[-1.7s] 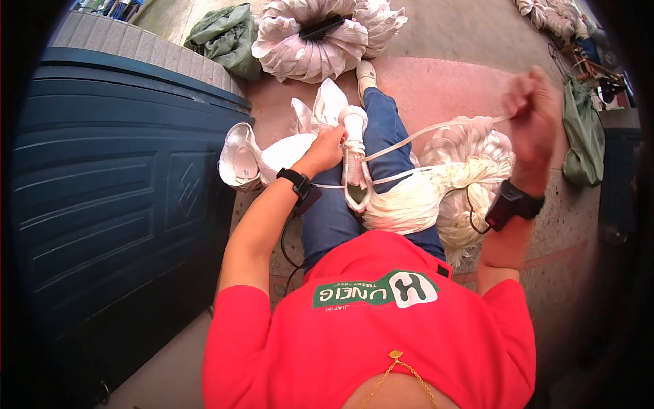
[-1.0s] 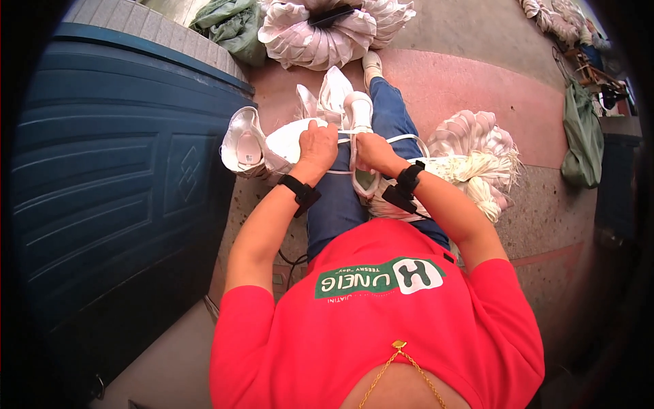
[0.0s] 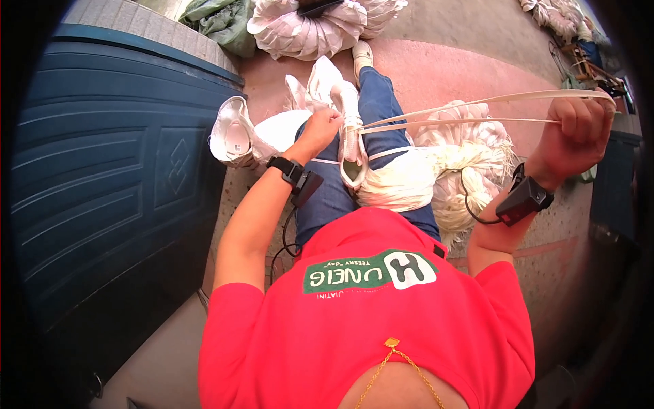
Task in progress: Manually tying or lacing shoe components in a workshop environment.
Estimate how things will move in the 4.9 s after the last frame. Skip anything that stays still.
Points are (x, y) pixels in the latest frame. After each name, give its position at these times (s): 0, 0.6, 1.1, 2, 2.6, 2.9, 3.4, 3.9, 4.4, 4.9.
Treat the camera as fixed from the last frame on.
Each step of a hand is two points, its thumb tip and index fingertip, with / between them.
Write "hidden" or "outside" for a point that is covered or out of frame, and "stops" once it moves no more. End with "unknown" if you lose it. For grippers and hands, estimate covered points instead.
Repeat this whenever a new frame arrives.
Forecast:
white shoelace: (363, 128) (346, 131) (347, 126) (349, 126) (348, 127) (347, 127) (350, 128) (344, 123) (349, 127) (343, 128)
left hand: (340, 119)/(339, 122) (244, 68)/(246, 86) (345, 155)/(351, 160) (349, 151)/(353, 157) (349, 152)/(351, 159) (337, 129)/(337, 136) (347, 130)/(348, 133) (323, 114)/(323, 123) (342, 132)/(340, 141) (340, 129)/(336, 133)
right hand: (608, 113)/(606, 127) (437, 89)/(429, 83) (368, 145)/(374, 141) (369, 138)/(373, 135) (359, 130)/(359, 129) (356, 130)/(355, 132) (356, 130)/(356, 128) (363, 134)/(362, 121) (355, 115)/(359, 123) (345, 126)/(344, 127)

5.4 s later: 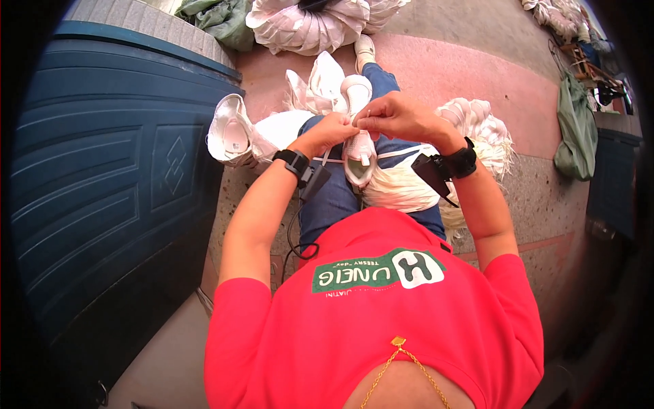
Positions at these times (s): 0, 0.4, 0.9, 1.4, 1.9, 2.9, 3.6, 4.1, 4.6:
left hand: (359, 128)/(361, 133) (363, 128)/(359, 127) (355, 122)/(354, 126) (352, 122)/(351, 130) (203, 143)/(206, 143) (328, 123)/(325, 136) (289, 144)/(280, 133) (328, 148)/(322, 149) (363, 141)/(366, 143)
right hand: (360, 124)/(357, 125) (358, 105)/(356, 111) (381, 102)/(380, 95) (377, 136)/(379, 135) (499, 191)/(494, 194) (405, 113)/(403, 102) (410, 119)/(410, 121) (395, 142)/(397, 139) (381, 139)/(380, 138)

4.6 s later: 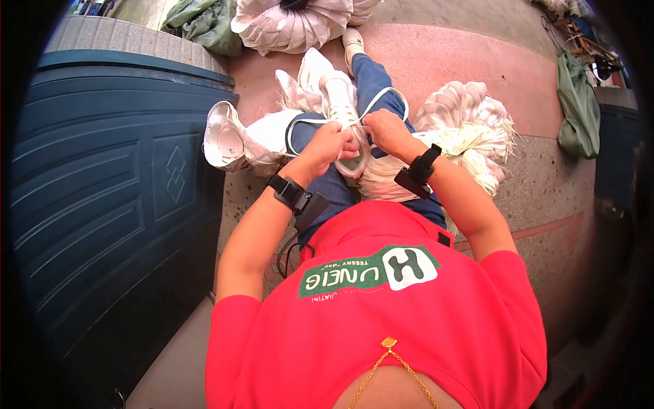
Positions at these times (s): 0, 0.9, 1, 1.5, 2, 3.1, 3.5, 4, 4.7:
white shoelace: (347, 119) (349, 117) (346, 119) (345, 119) (345, 119) (345, 125) (355, 125) (373, 131) (361, 123)
left hand: (351, 133)/(356, 136) (354, 137)/(359, 142) (341, 133)/(344, 141) (325, 136)/(327, 143) (327, 126)/(326, 132) (339, 141)/(327, 136) (351, 116)/(351, 115) (358, 127)/(358, 124) (343, 110)/(339, 109)
right hand: (371, 130)/(370, 129) (364, 128)/(366, 127) (363, 130)/(365, 127) (370, 129)/(369, 125) (369, 130)/(366, 126) (553, 70)/(551, 64) (476, 79)/(462, 83) (471, 96)/(461, 101) (520, 91)/(506, 84)

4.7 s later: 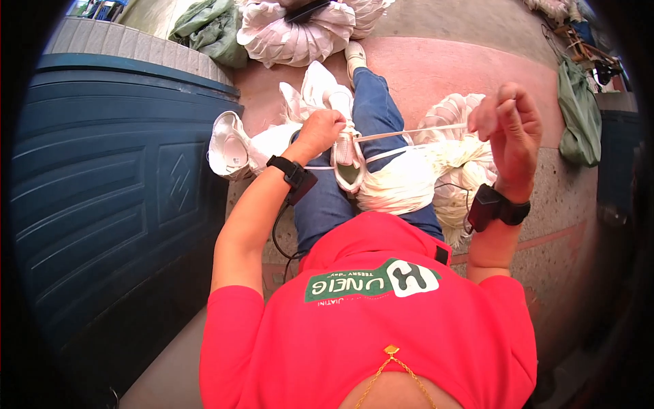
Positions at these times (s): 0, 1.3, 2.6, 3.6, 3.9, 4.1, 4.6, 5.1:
white shoelace: (358, 137) (340, 135) (341, 130) (340, 143) (341, 138) stops
left hand: (342, 124)/(339, 123) (315, 140)/(316, 136) (303, 127)/(312, 126) (336, 158)/(344, 162) (334, 163)/(340, 169) (314, 150)/(309, 143) (287, 133)/(284, 131) (280, 157)/(275, 143)
right hand: (508, 103)/(495, 97) (351, 153)/(352, 147) (470, 113)/(458, 117) (371, 157)/(377, 152) (376, 152)/(382, 152) (387, 135)/(388, 134) (395, 116)/(391, 114) (375, 134)/(377, 137)

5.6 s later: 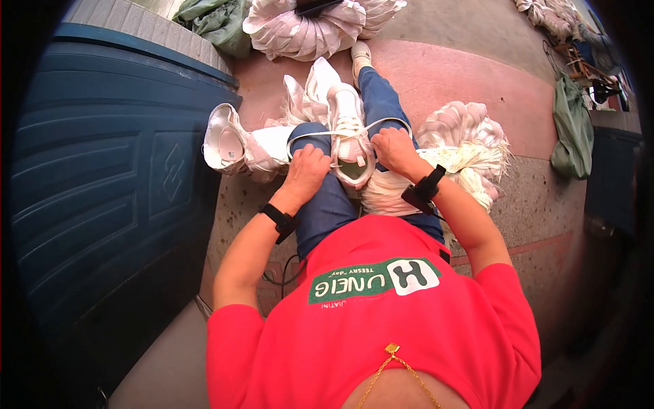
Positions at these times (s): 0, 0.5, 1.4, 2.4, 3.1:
left hand: (325, 168)/(325, 165) (321, 150)/(323, 146) (337, 145)/(333, 143) (350, 150)/(348, 146) (362, 106)/(362, 107)
right hand: (377, 146)/(380, 147) (375, 143)/(378, 144) (371, 148)/(376, 147) (370, 150)/(371, 150) (365, 107)/(365, 106)

